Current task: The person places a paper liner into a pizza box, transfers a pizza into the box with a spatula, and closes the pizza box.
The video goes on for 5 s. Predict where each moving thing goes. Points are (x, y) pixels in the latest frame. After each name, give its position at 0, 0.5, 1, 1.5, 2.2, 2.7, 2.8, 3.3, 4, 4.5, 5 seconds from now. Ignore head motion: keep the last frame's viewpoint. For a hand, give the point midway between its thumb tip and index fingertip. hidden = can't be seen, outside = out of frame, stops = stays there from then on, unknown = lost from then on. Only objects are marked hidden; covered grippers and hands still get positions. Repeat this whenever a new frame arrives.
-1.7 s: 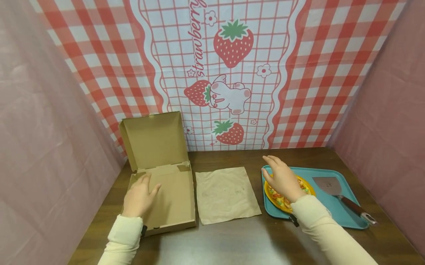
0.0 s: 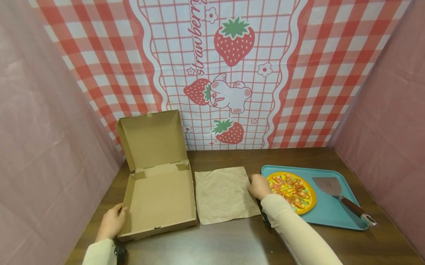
brown paper liner: (226, 194) (226, 194) (226, 195) (228, 196) (231, 190) (234, 178) (232, 176) (213, 177) (182, 184) (173, 189) (170, 196)
right hand: (254, 184) (254, 185) (258, 186) (258, 185) (259, 180) (262, 173) (261, 172) (244, 170) (215, 175) (206, 179) (201, 183)

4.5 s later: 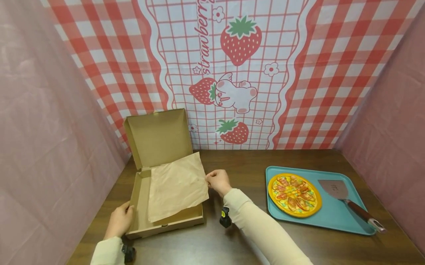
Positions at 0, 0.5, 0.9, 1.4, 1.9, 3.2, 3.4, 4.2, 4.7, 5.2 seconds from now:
brown paper liner: (177, 188) (173, 194) (171, 195) (169, 196) stops
right hand: (210, 178) (204, 182) (202, 183) (201, 183) (201, 182) (268, 175) (294, 175) (366, 205) (368, 211) (367, 213)

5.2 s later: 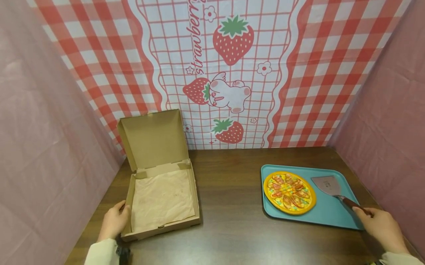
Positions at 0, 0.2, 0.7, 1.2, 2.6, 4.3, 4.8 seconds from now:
left hand: (131, 201) (129, 193) (170, 176) (236, 189) (268, 199) stops

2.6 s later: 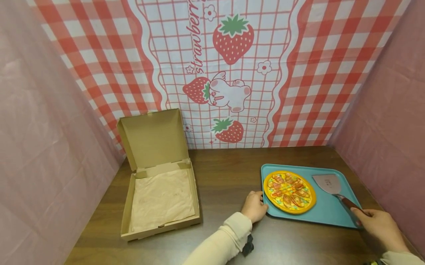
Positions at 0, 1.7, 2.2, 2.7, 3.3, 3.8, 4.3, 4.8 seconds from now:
metal spatula with wooden handle: (339, 195) hidden hidden (337, 210) (324, 204) (317, 202) (314, 202) (313, 200)

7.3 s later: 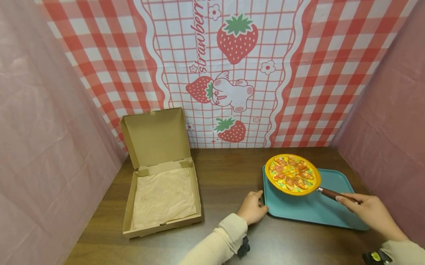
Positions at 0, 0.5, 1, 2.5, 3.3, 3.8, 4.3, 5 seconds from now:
toy pizza: (293, 174) (282, 168) (269, 164) (205, 168) (179, 176) (165, 184) (158, 192) (160, 198)
metal spatula with wooden handle: (318, 188) (309, 182) (295, 176) (233, 172) (206, 177) (191, 183) (182, 190) (182, 194)
left hand: (267, 197) (251, 185) (211, 175) (135, 200) (134, 204) stops
right hand: (341, 195) (330, 187) (316, 181) (251, 173) (224, 177) (209, 184) (199, 189) (198, 195)

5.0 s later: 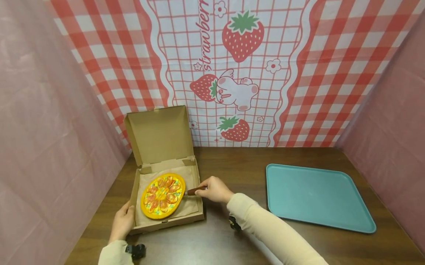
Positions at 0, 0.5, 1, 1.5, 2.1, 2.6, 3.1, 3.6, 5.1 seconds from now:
metal spatula with wooden handle: (185, 193) (187, 192) (187, 192) (187, 190) (185, 188) (185, 187) (185, 186) (187, 184) (196, 176)
right hand: (201, 193) (202, 193) (202, 191) (201, 189) (199, 188) (199, 188) (200, 187) (202, 184) (209, 178)

